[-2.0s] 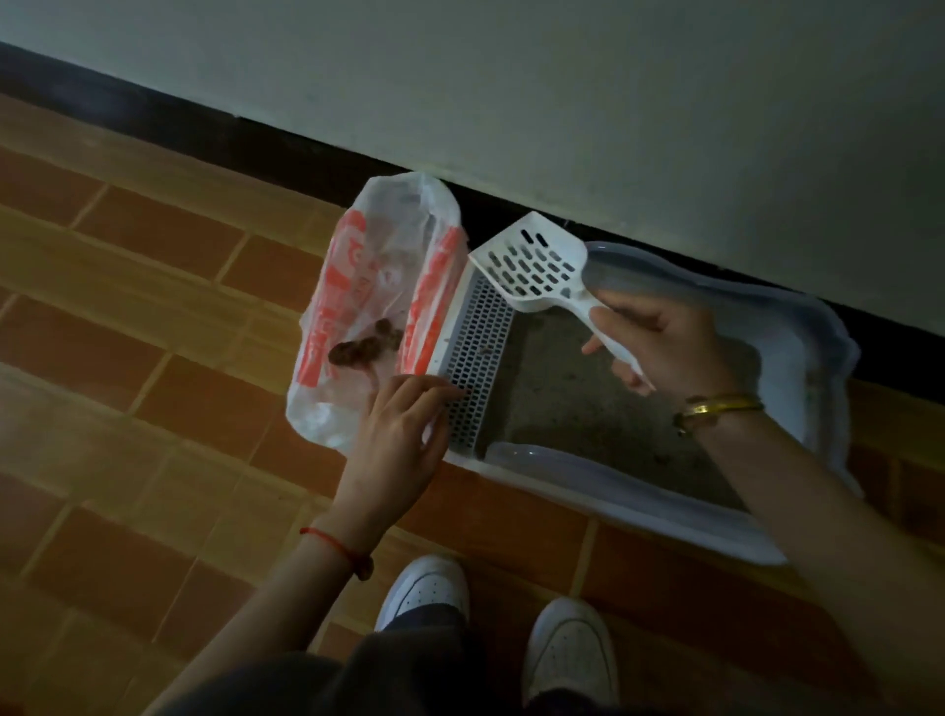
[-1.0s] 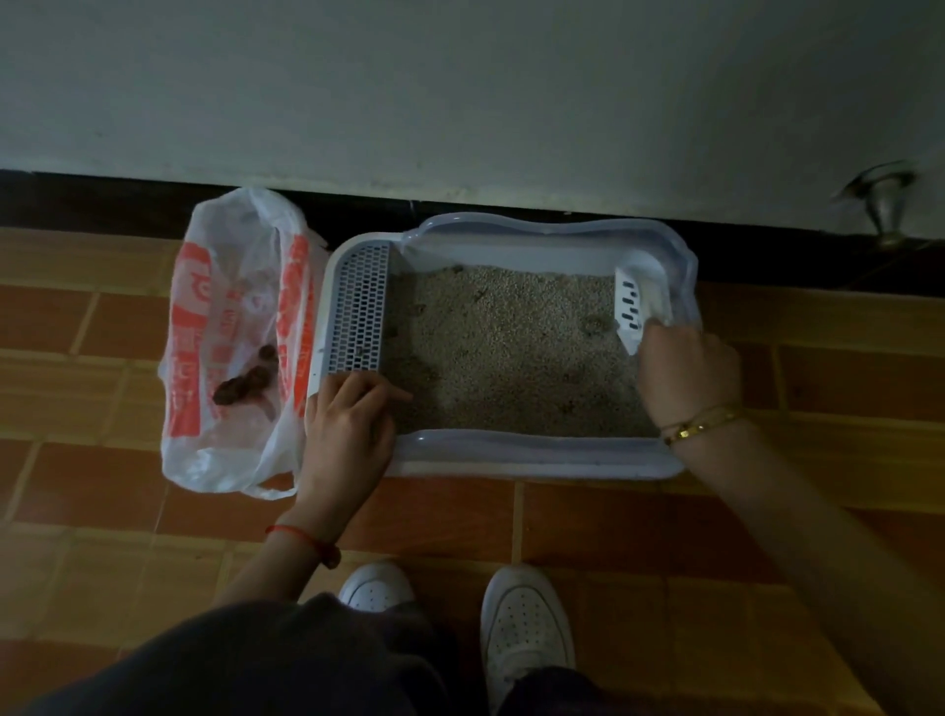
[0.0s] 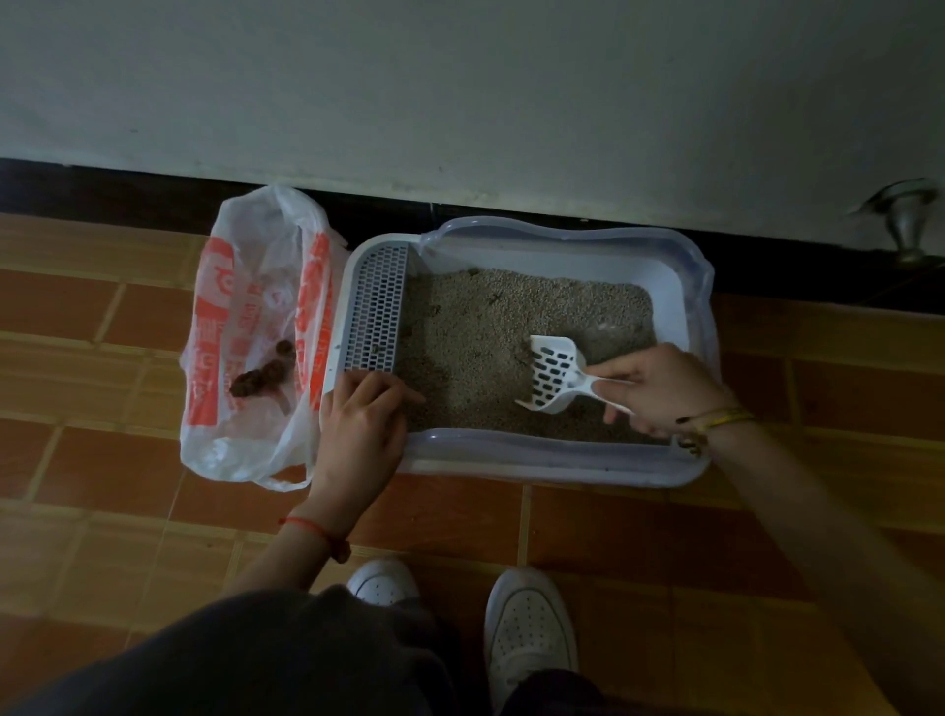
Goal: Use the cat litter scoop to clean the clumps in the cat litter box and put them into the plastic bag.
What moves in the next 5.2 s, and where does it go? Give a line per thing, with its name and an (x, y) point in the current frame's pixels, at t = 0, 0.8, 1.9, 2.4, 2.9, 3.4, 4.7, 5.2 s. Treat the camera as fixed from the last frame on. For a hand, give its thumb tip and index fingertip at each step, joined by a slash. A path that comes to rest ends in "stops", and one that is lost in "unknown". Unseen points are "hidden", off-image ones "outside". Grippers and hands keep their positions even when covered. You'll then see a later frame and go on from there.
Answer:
white slotted litter scoop: (567, 378) (526, 317) (487, 287) (312, 304) (256, 326) (344, 267) (457, 319) (454, 322)
left hand: (394, 408)/(415, 401) (395, 409)/(416, 402) (370, 420)/(390, 410) (307, 441)/(314, 412) (306, 443)/(316, 418) (320, 424)/(332, 395) (383, 410)/(391, 385) (385, 410)/(391, 387)
right hand: (595, 380)/(583, 363) (582, 352)/(568, 322) (557, 328)/(537, 295) (362, 313)/(349, 289) (338, 328)/(298, 323) (398, 284)/(388, 254) (483, 310)/(478, 309) (492, 335)/(478, 317)

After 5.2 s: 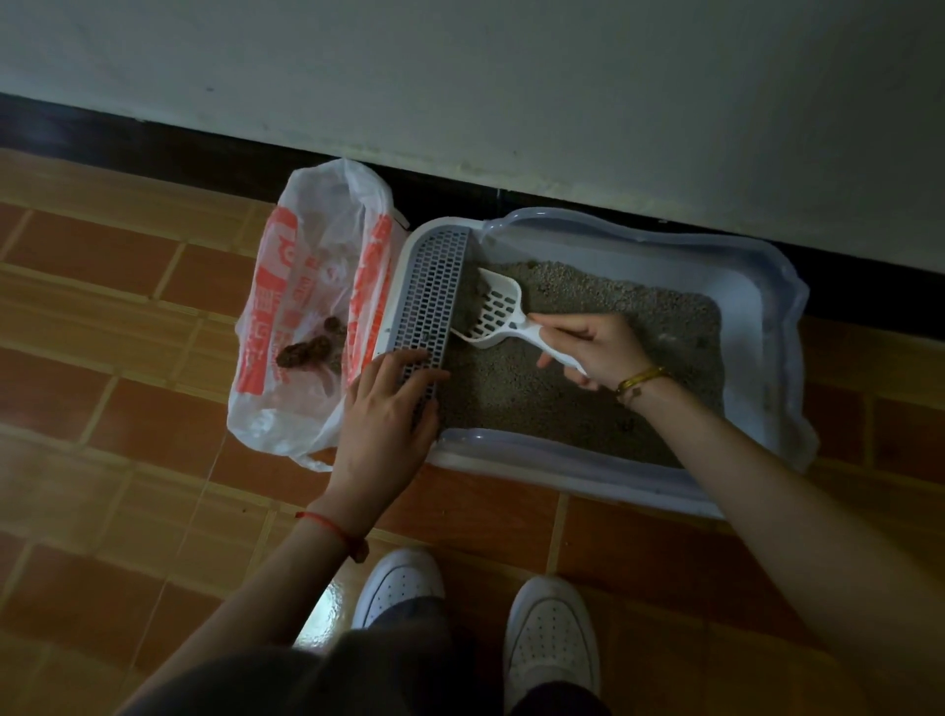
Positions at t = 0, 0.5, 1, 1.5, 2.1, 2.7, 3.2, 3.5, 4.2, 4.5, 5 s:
white slotted litter scoop: (509, 317) (592, 319) (615, 314) (603, 304) (407, 282) (297, 303) (382, 269) (532, 287) (700, 401) (697, 421) (659, 386)
left hand: (430, 401)/(437, 377) (430, 402)/(436, 378) (429, 405)/(437, 382) (424, 409)/(435, 389) (379, 411)/(396, 389) (350, 433)/(366, 409) (374, 422)/(390, 399) (412, 406)/(434, 385) (461, 396)/(485, 383) stops
right hand: (548, 335)/(535, 314) (653, 352)/(635, 326) (690, 353)/(670, 321) (673, 342)/(655, 310) (479, 309)/(463, 284) (397, 333)/(348, 310) (439, 297)/(422, 257) (595, 315)/(585, 291) (734, 397)/(724, 384) (731, 410)/(716, 412) (712, 401)/(698, 385)

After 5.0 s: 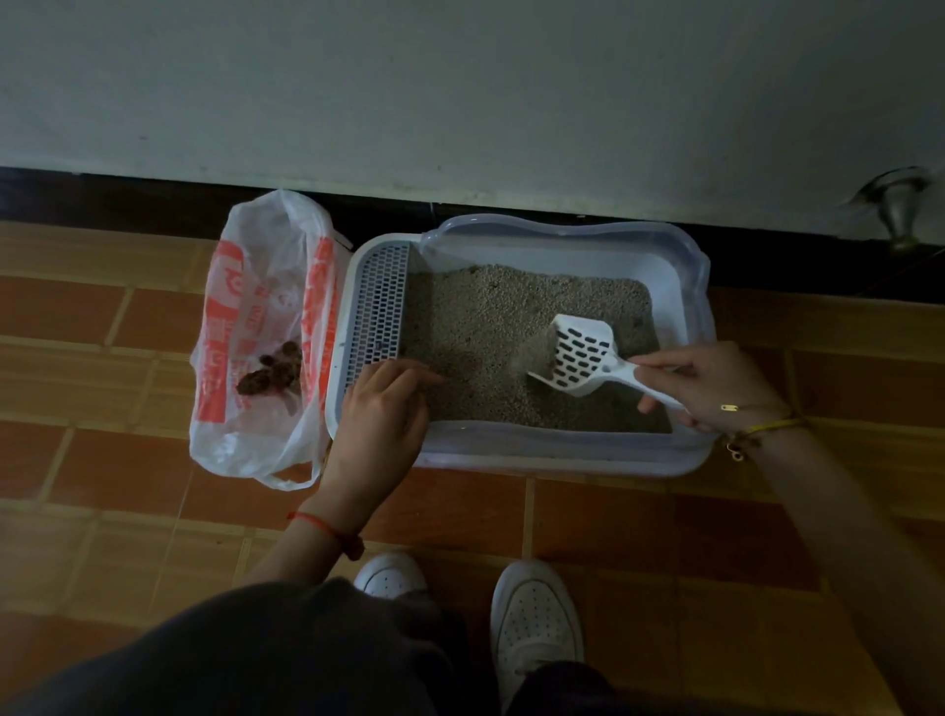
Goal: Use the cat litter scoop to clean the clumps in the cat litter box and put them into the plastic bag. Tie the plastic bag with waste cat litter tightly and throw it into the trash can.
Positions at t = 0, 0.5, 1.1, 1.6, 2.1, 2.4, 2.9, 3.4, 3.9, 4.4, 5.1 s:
white slotted litter scoop: (594, 362) (556, 306) (484, 286) (306, 281) (253, 283) (325, 251) (509, 295) (547, 336) (540, 363) stops
white plastic bag with red print: (269, 338) (269, 338) (269, 338) (269, 338) (269, 338) (269, 338) (269, 338) (269, 338) (269, 338) (269, 338) (289, 335)
left hand: (415, 396)/(436, 382) (404, 392)/(427, 376) (383, 400)/(405, 383) (330, 419)/(345, 399) (323, 425)/(336, 404) (329, 413)/(346, 395) (380, 390)/(397, 368) (409, 392)/(419, 361) (389, 397)/(398, 366) (285, 429)/(288, 397) (272, 498)/(241, 460)
right hand: (640, 368)/(628, 356) (619, 344)/(606, 319) (551, 313)/(532, 291) (355, 288)/(344, 262) (341, 307)/(298, 275) (380, 262)/(370, 237) (563, 322)/(553, 311) (589, 358)/(582, 353) (541, 333)/(551, 318) (347, 273)/(350, 270) (290, 231)/(327, 235)

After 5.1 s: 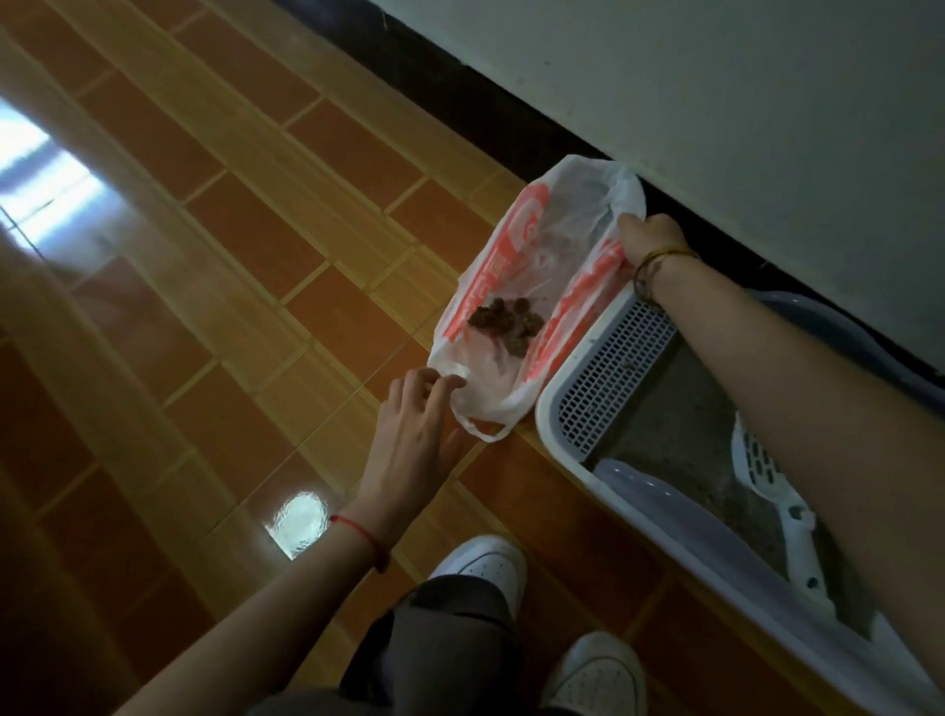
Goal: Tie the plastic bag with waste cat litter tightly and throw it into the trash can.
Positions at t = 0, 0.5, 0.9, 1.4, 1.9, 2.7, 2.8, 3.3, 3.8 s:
white plastic bag with red print: (534, 295) (528, 292) (520, 294) (518, 298) (529, 299) (550, 309) (550, 297) (555, 274) (541, 305)
left hand: (463, 432)/(456, 383) (487, 453)/(478, 372) (478, 429)/(463, 400) (393, 393)/(394, 376) (410, 262)/(403, 244) (539, 160)/(566, 117) (530, 159)/(547, 106) (454, 117)/(465, 69) (463, 121)/(474, 89)
right hand: (619, 213)/(635, 231) (620, 205)/(612, 229) (645, 200)/(615, 233) (685, 181)/(684, 191) (636, 148)/(623, 174) (600, 96)/(575, 68) (606, 83)/(590, 53) (688, 57)/outside (631, 221)/(670, 230)

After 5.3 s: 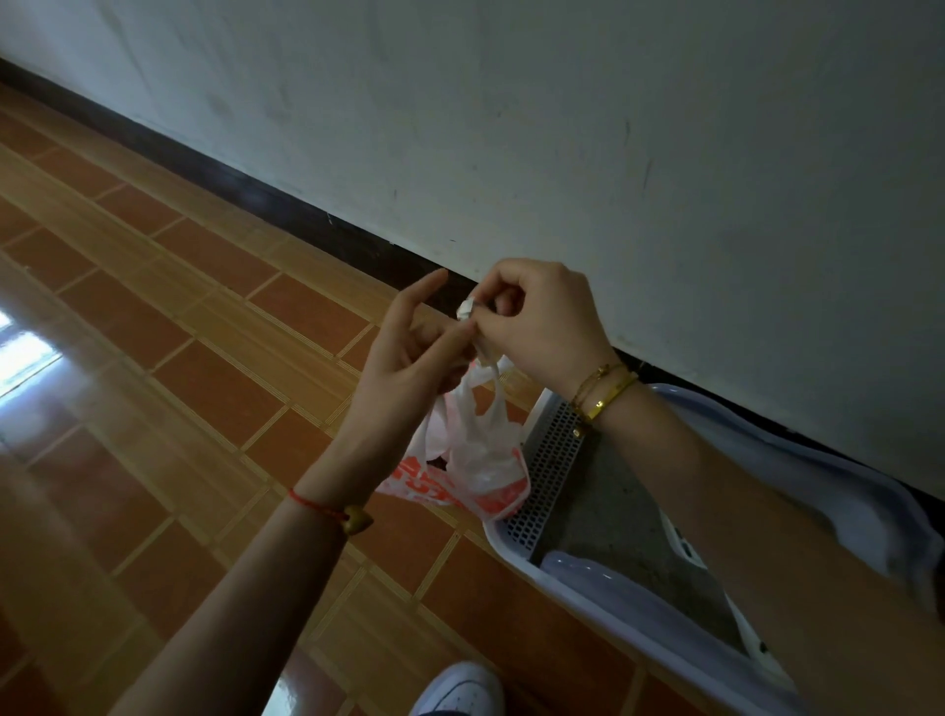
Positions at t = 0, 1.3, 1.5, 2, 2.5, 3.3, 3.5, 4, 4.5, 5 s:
white plastic bag with red print: (464, 447) (449, 435) (450, 425) (458, 435) (439, 438) (450, 422) (457, 418) (458, 427) (466, 421) (465, 379)
left hand: (464, 323)/(453, 272) (421, 301)/(454, 290) (422, 312)/(447, 305) (432, 354)/(436, 372) (416, 343)/(445, 369) (420, 336)/(452, 351) (368, 344)/(395, 347) (343, 395)/(360, 394) (392, 355)/(400, 353) (420, 306)/(429, 296)
right hand: (464, 306)/(471, 303) (440, 316)/(446, 319) (464, 315)/(461, 326) (445, 348)/(465, 336) (443, 436)/(454, 368) (448, 326)/(457, 353) (499, 329)/(504, 366) (555, 395)/(551, 411) (554, 349)/(547, 363) (488, 293)/(487, 311)

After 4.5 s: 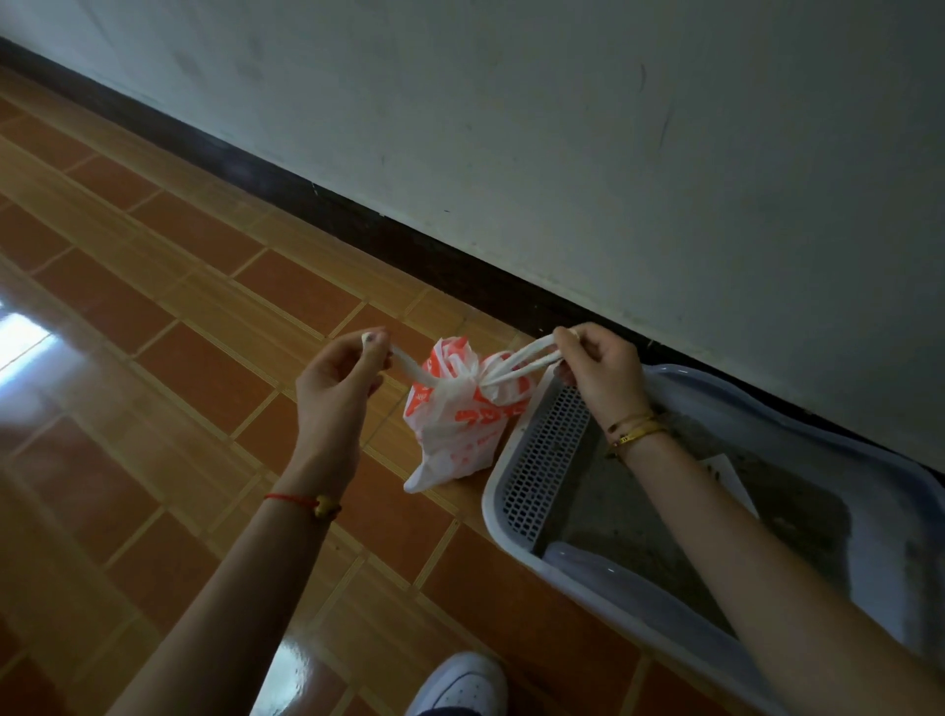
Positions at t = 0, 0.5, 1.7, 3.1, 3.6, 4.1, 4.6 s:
white plastic bag with red print: (462, 410) (460, 367) hidden hidden hidden hidden hidden
left hand: (380, 340)/(389, 338) (408, 286)/(418, 274) unknown
right hand: (558, 330)/(550, 345) (485, 270)/(484, 290) unknown

